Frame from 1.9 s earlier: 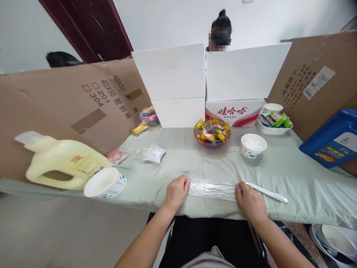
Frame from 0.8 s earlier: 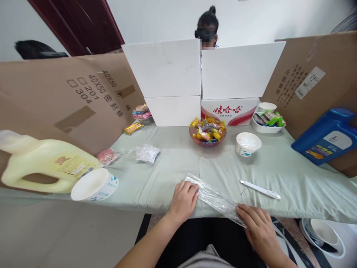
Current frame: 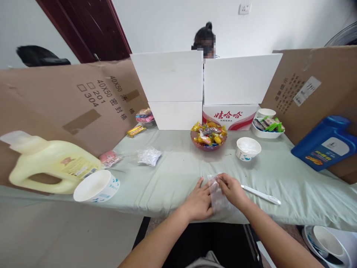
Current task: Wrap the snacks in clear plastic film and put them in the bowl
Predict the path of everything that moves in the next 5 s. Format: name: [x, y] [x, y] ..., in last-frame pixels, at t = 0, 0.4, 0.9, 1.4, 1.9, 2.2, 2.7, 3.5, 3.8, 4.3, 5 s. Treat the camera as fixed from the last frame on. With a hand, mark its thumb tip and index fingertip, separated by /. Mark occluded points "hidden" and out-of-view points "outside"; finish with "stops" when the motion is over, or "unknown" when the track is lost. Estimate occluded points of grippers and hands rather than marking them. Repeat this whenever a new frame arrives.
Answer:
clear plastic film sheet: [219, 197] [214, 192] [217, 189] [218, 190] [213, 186] [214, 191] [220, 194] [215, 184] [217, 186] [214, 188] [243, 150]
left hand: [218, 208]/[224, 192] [215, 204]/[221, 193] [213, 193]/[217, 184] [214, 194]/[216, 182] [213, 195]/[213, 179] [212, 192]/[210, 176] [214, 199]/[219, 194] [208, 197]/[219, 189] [210, 197]/[217, 194] [204, 191]/[209, 192] [207, 190]/[209, 194]
right hand: [218, 182]/[217, 185] [217, 176]/[216, 178] [221, 178]/[219, 175] [227, 208]/[222, 187] [210, 204]/[210, 183] [214, 212]/[214, 189] [221, 212]/[214, 209] [218, 181]/[217, 177] [221, 181]/[217, 175] [212, 198]/[211, 180] [238, 148]/[244, 148]

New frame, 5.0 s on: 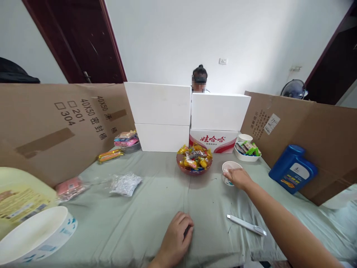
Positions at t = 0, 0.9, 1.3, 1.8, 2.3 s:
small white paper bowl: [231, 172] [253, 162] [250, 157] [240, 154] [240, 154]
right hand: [223, 173]/[228, 173] [259, 167]/[256, 167] [255, 161]/[253, 160] [222, 162]/[221, 158] [205, 177]/[206, 177]

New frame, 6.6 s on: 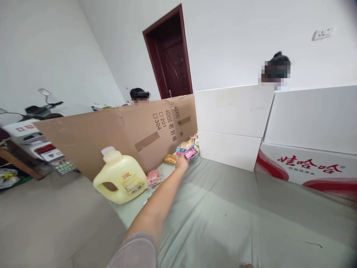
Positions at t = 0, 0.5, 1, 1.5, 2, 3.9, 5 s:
clear plastic bowl: [189, 154] [201, 190] [194, 187] [187, 183] [180, 185] [271, 193] [278, 195]
wrapped pink snack packet: [190, 154] [201, 191] hidden hidden hidden [187, 187] [187, 187]
wrapped yellow and blue snack packet: hidden [211, 179] [197, 182] [182, 185] [169, 195] [165, 208] [165, 208]
dark red-brown snack packet: hidden hidden hidden hidden hidden [212, 191] outside
clear plastic film sheet: hidden hidden hidden hidden hidden [213, 191] outside
left hand: [189, 158]/[185, 157] [193, 204]/[191, 203] [193, 230]/[187, 215] [178, 190]/[179, 185] [170, 212]/[159, 198] [209, 212]/[215, 198] [249, 250]/[250, 236]

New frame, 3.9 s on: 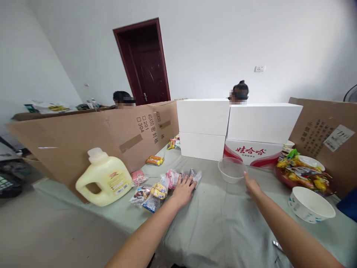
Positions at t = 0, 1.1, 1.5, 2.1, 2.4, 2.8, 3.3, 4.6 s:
white utility knife: [278, 246] [282, 237] [284, 234] [304, 249] stops
dark red-brown snack packet: [194, 178] [228, 211] [233, 214] [232, 219] [239, 220] [235, 221] [234, 224] [235, 219]
clear plastic film sheet: [195, 177] [231, 212] [236, 215] [219, 213] [229, 216] [227, 230] [241, 242] [242, 246]
left hand: [192, 193]/[197, 182] [220, 206]/[220, 198] [235, 221]/[232, 206] [199, 206]/[198, 206] [234, 232]/[238, 217] [238, 267]/outside [219, 223]/[225, 205] [239, 235]/[247, 235]
right hand: [243, 172]/[242, 177] [254, 228]/[238, 218] [294, 238]/[281, 231] [247, 220]/[241, 217] [257, 237]/[250, 239] [253, 246]/[241, 239] [269, 255]/[268, 244] [249, 205]/[246, 202]

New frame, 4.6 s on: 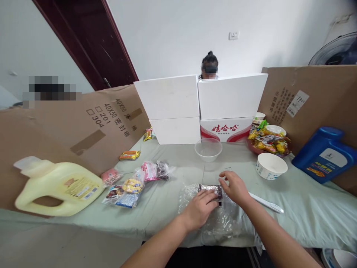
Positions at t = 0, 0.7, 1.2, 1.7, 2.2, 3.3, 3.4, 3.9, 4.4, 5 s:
dark red-brown snack packet: [210, 193] [215, 195] [204, 178] [207, 163] [208, 150] stops
clear plastic film sheet: [215, 214] [211, 217] [207, 210] [205, 198] [210, 209] [208, 217] [208, 218] [211, 212] stops
left hand: [212, 206]/[219, 204] [215, 199]/[221, 192] [207, 183]/[207, 173] unknown
right hand: [221, 179]/[219, 177] [222, 174]/[221, 176] [220, 177]/[220, 180] [221, 177]/[221, 180] [230, 173]/[229, 172] [237, 256]/[226, 241] [240, 254]/[230, 246] [239, 208]/[240, 198] [238, 201]/[237, 194] [226, 213]/[229, 193]

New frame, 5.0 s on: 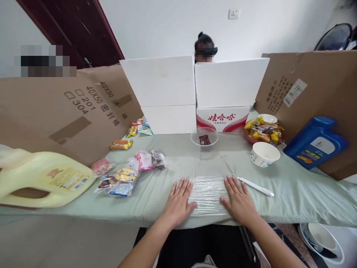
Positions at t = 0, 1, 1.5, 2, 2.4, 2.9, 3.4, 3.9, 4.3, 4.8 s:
clear plastic film sheet: [208, 197] [209, 192] [208, 189] [205, 188] [213, 198] [225, 211] [216, 205] [213, 202] [210, 200] [212, 199]
left hand: [195, 202]/[193, 182] [183, 186]/[185, 185] [183, 186]/[184, 180] [199, 200]/[194, 180] [194, 198]/[195, 192] [209, 195]/[211, 188] [206, 205]/[214, 199] [210, 202]/[212, 199] [209, 203]/[211, 188] [209, 206]/[210, 193]
right hand: [221, 198]/[224, 180] [234, 188]/[233, 190] [233, 184]/[235, 179] [206, 202]/[207, 182] [227, 217]/[232, 194] [256, 238]/[245, 232] [216, 195]/[213, 196] [213, 185]/[213, 179] [209, 204]/[206, 187] [220, 221]/[209, 215]

